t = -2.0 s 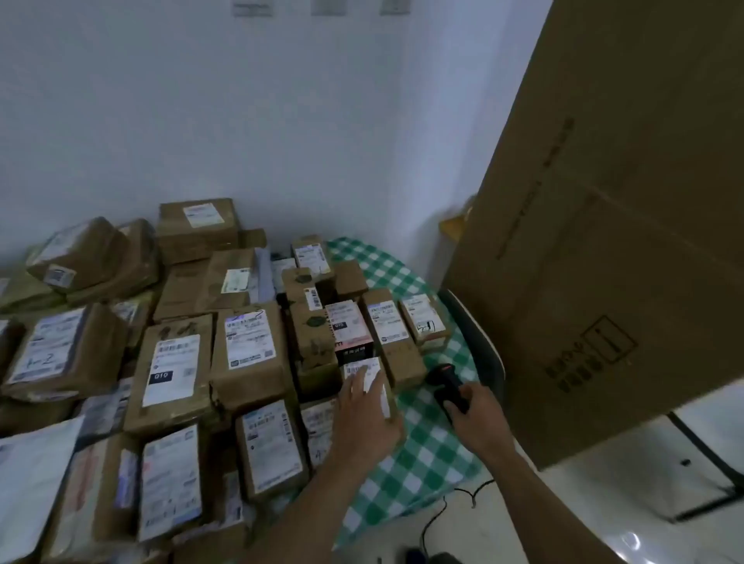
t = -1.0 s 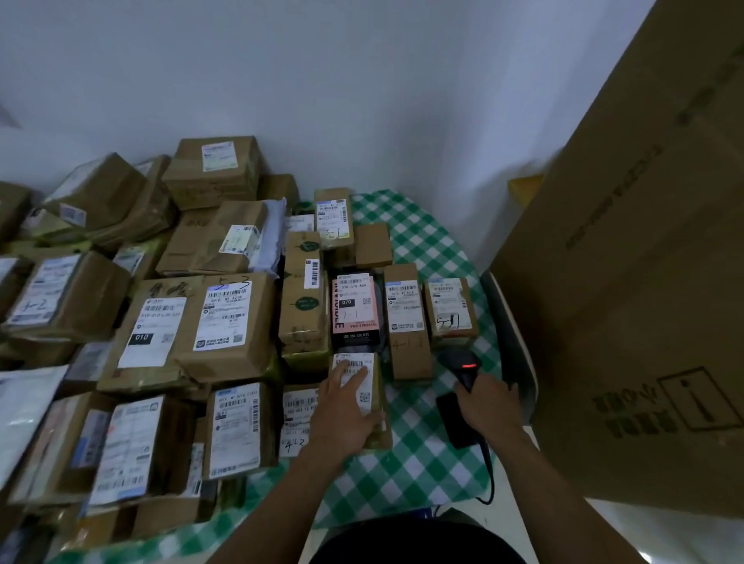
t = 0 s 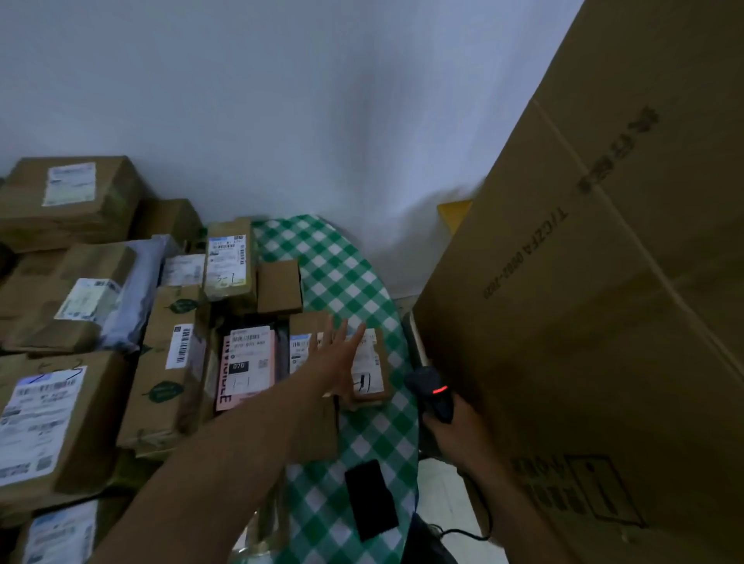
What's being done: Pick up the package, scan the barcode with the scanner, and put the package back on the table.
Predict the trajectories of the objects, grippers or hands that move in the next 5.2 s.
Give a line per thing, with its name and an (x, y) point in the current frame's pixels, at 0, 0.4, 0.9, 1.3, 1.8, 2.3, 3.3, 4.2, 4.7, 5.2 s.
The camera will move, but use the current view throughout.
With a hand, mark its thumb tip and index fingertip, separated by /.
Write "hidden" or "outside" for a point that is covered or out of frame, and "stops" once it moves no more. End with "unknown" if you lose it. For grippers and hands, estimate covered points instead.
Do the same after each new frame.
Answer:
black barcode scanner: (431, 390) (441, 366) (461, 385) (442, 354) (409, 360) (408, 355) (425, 367) (401, 362) (422, 350) (414, 339)
small brown box marked 5-1: (364, 365) (377, 367) (391, 389) (362, 360) (349, 330) (348, 331) (388, 363) (390, 377) stops
long narrow brown box with white label: (312, 381) (312, 381) (312, 381) (312, 381) (312, 381) (312, 381) (312, 381) (332, 358) (360, 357) (344, 353)
left hand: (355, 407)/(358, 320) (387, 416)/(363, 322) (391, 444)/(321, 353) (357, 384)/(313, 333) (362, 347)/(312, 306) (357, 350)/(313, 306) (367, 367)/(355, 350) (362, 413)/(307, 362) (377, 413)/(320, 352) (332, 365)/(295, 315)
right hand: (424, 414)/(426, 397) (416, 390)/(428, 368) (424, 418)/(430, 386) (417, 369)/(424, 357) (390, 385)/(392, 365) (390, 379)/(392, 359) (407, 387)/(410, 371) (374, 377)/(383, 361) (376, 388)/(388, 355) (383, 356)/(393, 331)

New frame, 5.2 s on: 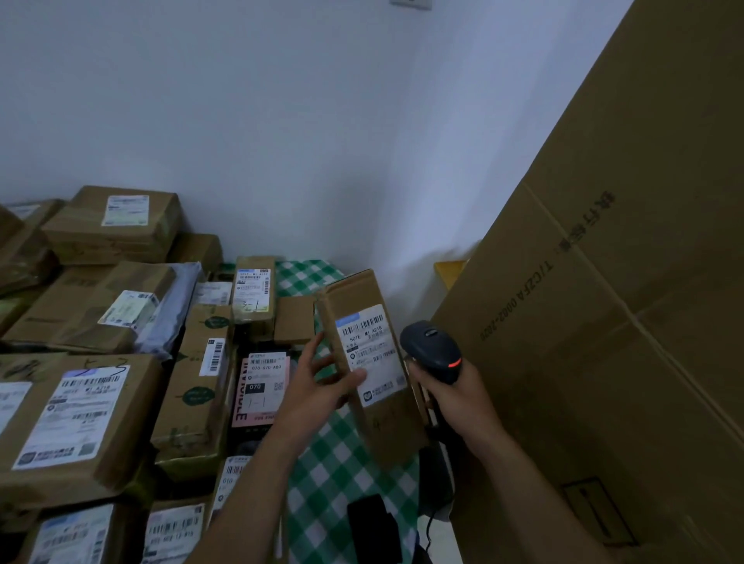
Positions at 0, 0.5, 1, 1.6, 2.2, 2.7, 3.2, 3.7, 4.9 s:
black barcode scanner: (436, 354) (404, 365) (401, 363) (418, 359) (406, 369) (406, 358) (387, 343) (387, 340) (415, 326)
long narrow brown box with white label: (372, 366) (331, 336) (323, 334) (360, 280) (373, 330) (380, 326) stops
small brown box with narrow barcode label: (294, 320) (294, 320) (294, 320) (294, 320) (294, 320) (294, 320) (296, 316) (326, 310) (354, 367)
left hand: (365, 373)/(330, 331) (339, 348)/(294, 312) (330, 347)/(287, 312) (362, 279)/(339, 253) (382, 344)/(369, 327) (386, 350)/(367, 332) (329, 332)/(309, 311) (353, 329)/(309, 305) (345, 387)/(333, 367)
right hand: (409, 366)/(417, 347) (385, 382)/(389, 369) (383, 381)/(386, 366) (404, 373)/(408, 365) (393, 379)/(396, 374) (394, 368)/(397, 361) (375, 353)/(377, 347) (372, 350)/(378, 345) (381, 341)/(388, 333)

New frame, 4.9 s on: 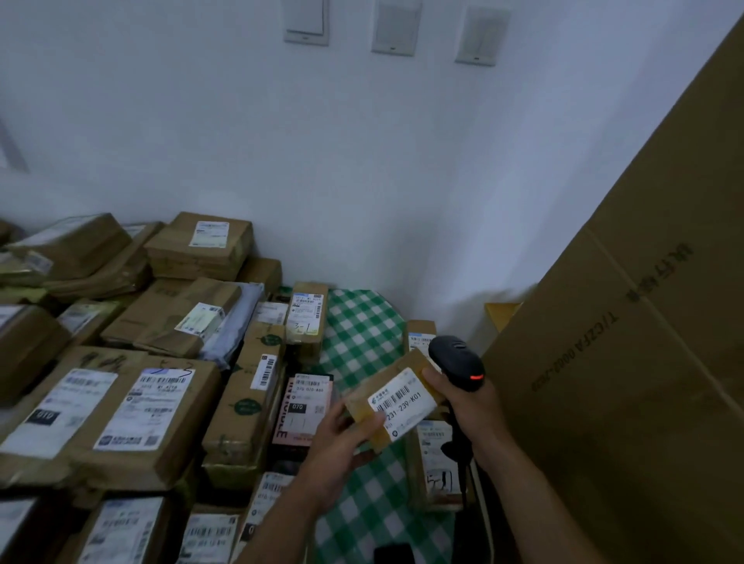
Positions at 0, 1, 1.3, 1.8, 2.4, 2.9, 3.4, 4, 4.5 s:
black barcode scanner: (460, 365) (396, 403) (394, 408) (412, 406) (457, 449) (443, 454) (405, 440) (414, 431) (447, 405)
small brown box with narrow barcode label: (395, 400) (333, 369) (332, 370) (347, 378) (386, 447) (394, 459) (391, 466) stops
pink and black box: (305, 410) (305, 410) (305, 410) (305, 410) (305, 410) (305, 410) (308, 407) (316, 407) (382, 399)
left hand: (384, 419)/(375, 397) (346, 391)/(303, 358) (342, 395)/(300, 358) (357, 396)/(321, 383) (397, 457)/(365, 466) (392, 471)/(375, 450) (341, 425)/(299, 389) (343, 429)/(290, 390) (420, 443)/(380, 403)
right hand: (424, 377)/(432, 370) (376, 427)/(380, 406) (377, 432)/(386, 411) (393, 427)/(401, 403) (435, 461)/(449, 451) (420, 463)/(429, 455) (388, 458)/(393, 445) (395, 446)/(402, 428) (410, 417)/(431, 392)

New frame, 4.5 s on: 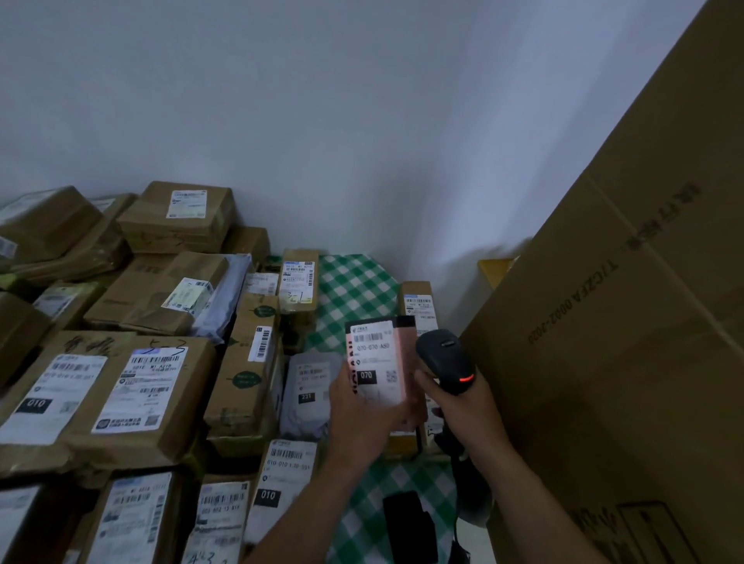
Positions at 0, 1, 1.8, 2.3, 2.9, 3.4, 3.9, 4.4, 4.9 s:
black barcode scanner: (449, 363) (448, 366) (422, 367) (450, 370) (438, 380) (433, 387) (402, 390) (396, 398) (443, 366)
pink and black box: (382, 362) (383, 347) (364, 349) (372, 321) (384, 351) stops
small white plastic mailer: (312, 393) (312, 393) (312, 393) (312, 393) (312, 393) (312, 393) (314, 388) (319, 383) (360, 355)
left hand: (424, 401)/(381, 366) (384, 361)/(338, 315) (363, 361)/(323, 321) (368, 323)/(343, 294) (377, 362)/(370, 333) (386, 366)/(382, 358) (347, 394)/(299, 362) (352, 396)/(297, 361) (388, 396)/(333, 339)
right hand: (413, 377)/(432, 351) (424, 379)/(431, 358) (402, 383)/(407, 362) (430, 382)/(437, 366) (418, 388)/(422, 381) (417, 396)/(418, 390) (389, 405)/(390, 387) (382, 413)/(384, 394) (420, 376)/(419, 369)

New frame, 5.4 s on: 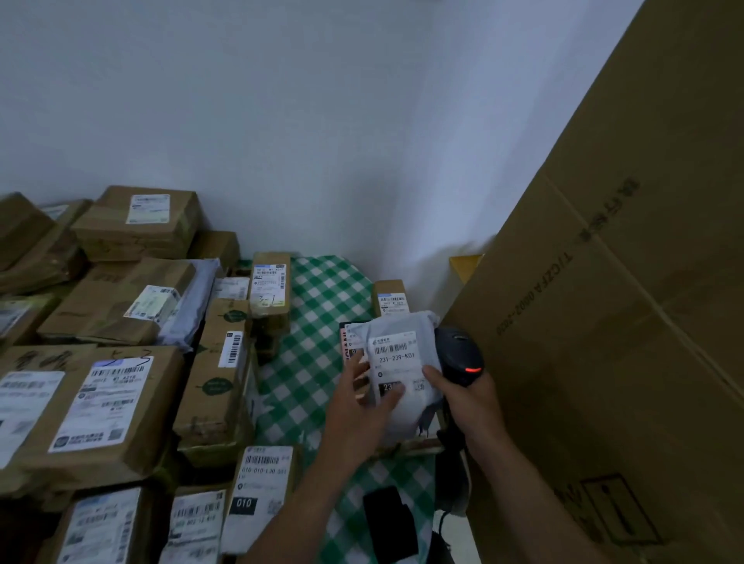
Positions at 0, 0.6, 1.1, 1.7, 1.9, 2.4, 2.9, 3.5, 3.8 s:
black barcode scanner: (460, 357) (451, 344) (401, 352) (396, 352) (399, 349) (405, 313) (396, 320) stops
small white plastic mailer: (399, 372) (379, 362) (350, 339) (345, 338) (346, 336) (344, 274) (349, 286) (352, 299) (355, 300)
left hand: (404, 389)/(370, 348) (367, 361)/(346, 333) (343, 342)/(322, 322) (334, 342)/(315, 322) (335, 339)/(314, 318) (333, 272)/(320, 260) (338, 281)/(330, 274) (352, 321)/(348, 311) (338, 302)/(329, 287)
right hand: (423, 374)/(436, 356) (425, 350)/(434, 338) (383, 367)/(386, 355) (380, 372)/(383, 355) (382, 366)/(385, 351) (387, 322)/(389, 316) (383, 327)/(383, 325) stops

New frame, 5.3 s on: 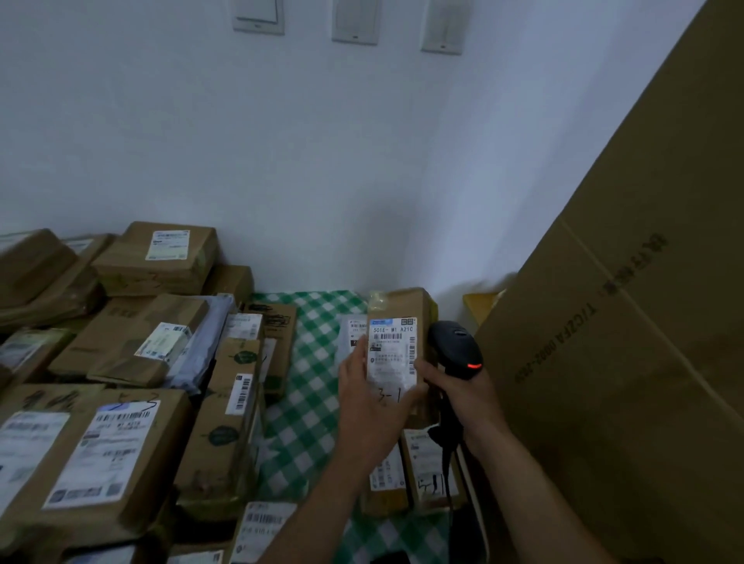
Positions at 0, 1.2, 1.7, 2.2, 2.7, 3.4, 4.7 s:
black barcode scanner: (458, 352) (408, 397) (392, 410) (395, 411) (432, 390) (408, 354) (368, 406)
taped brown box marked 3-1: (399, 355) (338, 351) (321, 363) (323, 367) (370, 350) (369, 298) (359, 322)
left hand: (425, 385)/(367, 336) (334, 352)/(323, 314) (320, 360)/(311, 326) (323, 363)/(316, 334) (364, 347)/(364, 346) (365, 307)/(363, 307) (251, 407)/(235, 368)
right hand: (415, 368)/(425, 348) (390, 423)/(400, 389) (377, 437)/(385, 401) (382, 438)/(387, 409) (411, 399)/(416, 385) (393, 360)/(396, 355) (351, 424)/(355, 400)

